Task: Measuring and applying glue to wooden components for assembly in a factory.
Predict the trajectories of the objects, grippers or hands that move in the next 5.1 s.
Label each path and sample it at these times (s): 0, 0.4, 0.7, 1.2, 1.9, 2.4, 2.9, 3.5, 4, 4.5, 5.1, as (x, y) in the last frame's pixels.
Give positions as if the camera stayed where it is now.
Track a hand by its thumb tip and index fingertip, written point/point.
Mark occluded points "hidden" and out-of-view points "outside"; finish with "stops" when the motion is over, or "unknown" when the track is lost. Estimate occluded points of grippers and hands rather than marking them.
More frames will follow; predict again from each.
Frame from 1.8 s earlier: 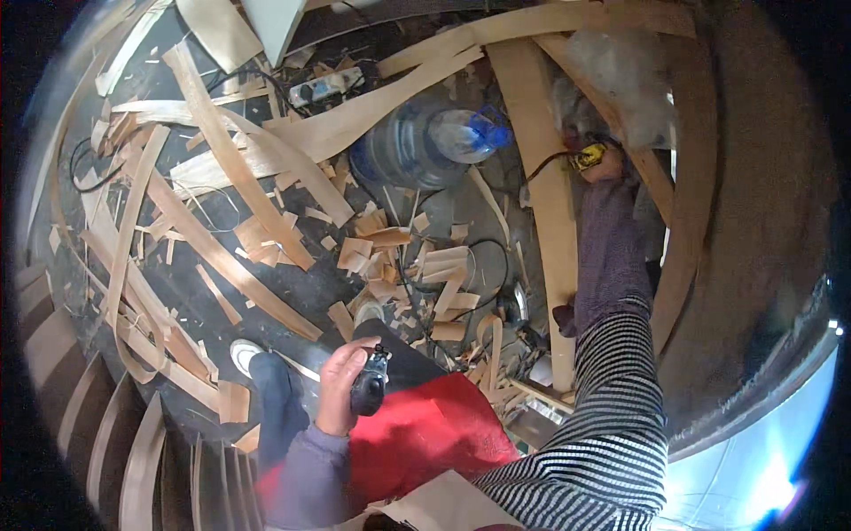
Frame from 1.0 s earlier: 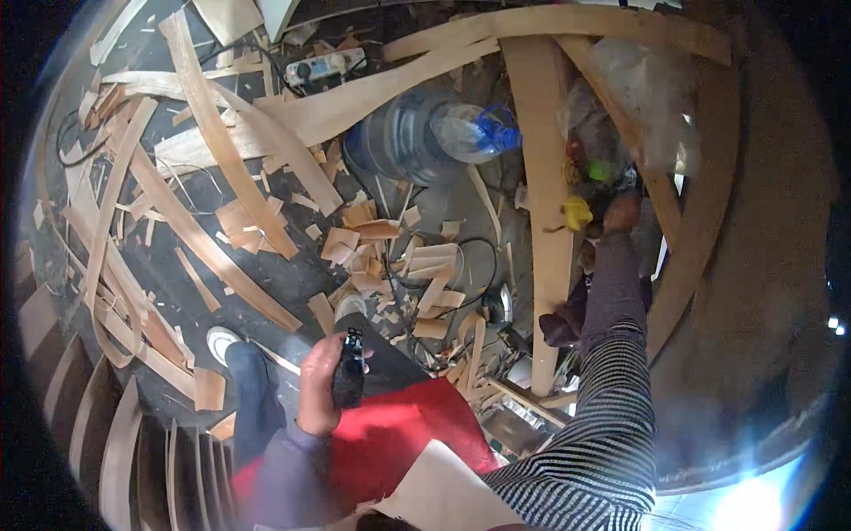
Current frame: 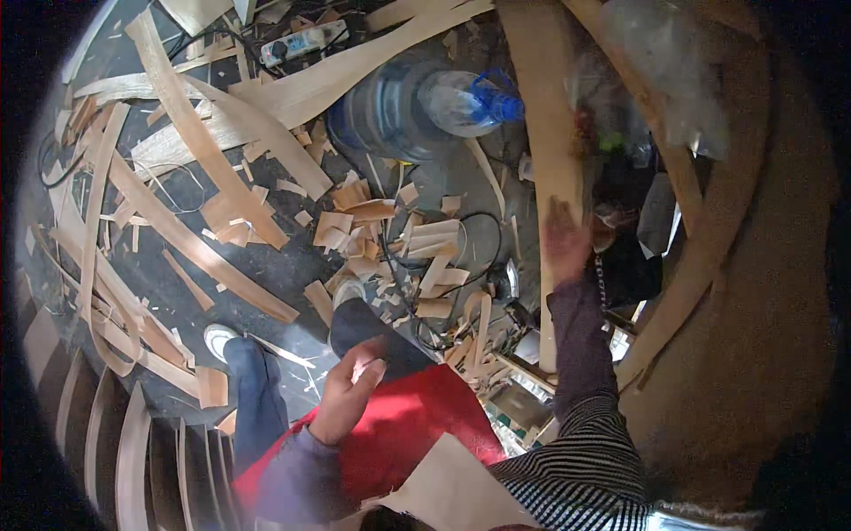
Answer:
yellow tape measure: hidden hidden hidden (382, 193) (479, 244) (612, 200) hidden hidden hidden hidden hidden
left hand: (376, 365)/(378, 344) (336, 384)/(340, 362) (339, 381)/(345, 363) (331, 383)/(338, 368) (352, 373)/(357, 360) (356, 369)/(365, 360) (305, 380)/(311, 380) outside outside/(567, 528) (564, 500)/(569, 486) (572, 466)/(587, 456)
right hand: (576, 217)/(558, 200) (384, 148)/(390, 130) (387, 187)/(387, 173) (389, 209)/(402, 191) (462, 254)/(483, 233) (587, 215)/(598, 211) (307, 365)/(303, 350) outside (517, 530)/(510, 524) (498, 519)/(493, 515) (501, 494)/(496, 493)

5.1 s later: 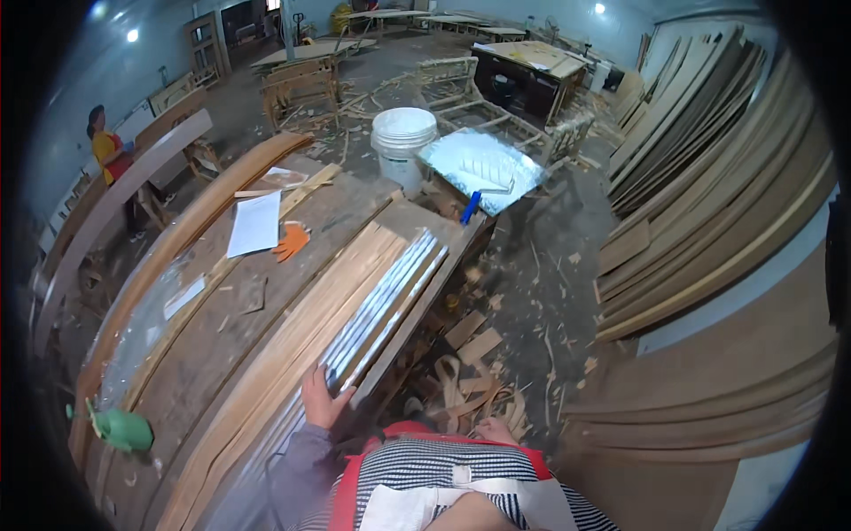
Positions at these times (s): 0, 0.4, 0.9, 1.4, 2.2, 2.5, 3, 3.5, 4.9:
glue roller with blue handle: (483, 179) (483, 179) (488, 181) (495, 197) (402, 245) (321, 379) (400, 276) (455, 224) (347, 374)
left hand: (350, 390)/(323, 365) (335, 323)/(312, 305) (335, 454)/(319, 466) outside (448, 425)/(449, 427) (394, 473)/(394, 475) (316, 360)/(309, 367) (318, 347)/(320, 368) (272, 422)/(274, 430)
right hand: (473, 428)/(474, 430) (514, 284)/(512, 285) (460, 205)/(460, 213) (510, 221)/(512, 222) (463, 227)/(458, 219) (365, 322)/(354, 314) (443, 232)/(433, 226) (500, 188)/(494, 180) (390, 306)/(377, 299)

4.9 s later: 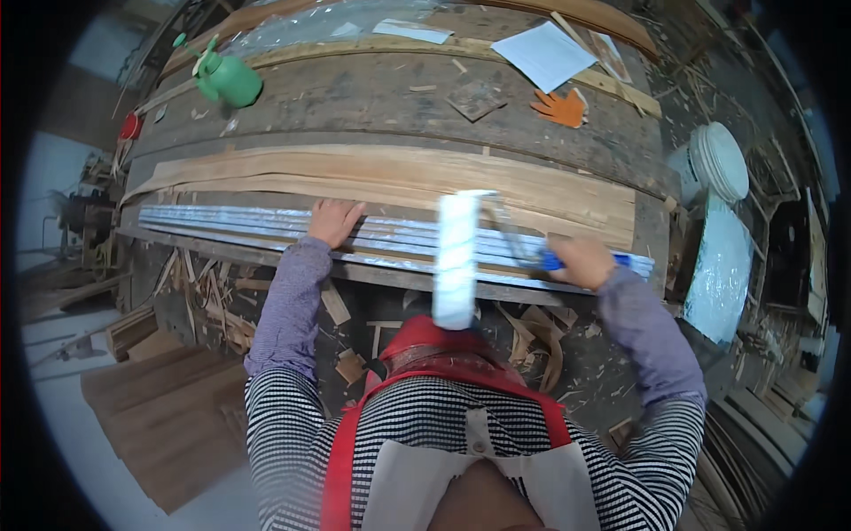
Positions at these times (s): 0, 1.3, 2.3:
glue roller with blue handle: (461, 258) (642, 278) (208, 218)
left hand: (359, 208)/(353, 210) (252, 204)/(253, 212) (216, 200)/(218, 197)
right hand: (560, 275)/(562, 255) (698, 310)/(701, 297) (252, 236)/(257, 226)

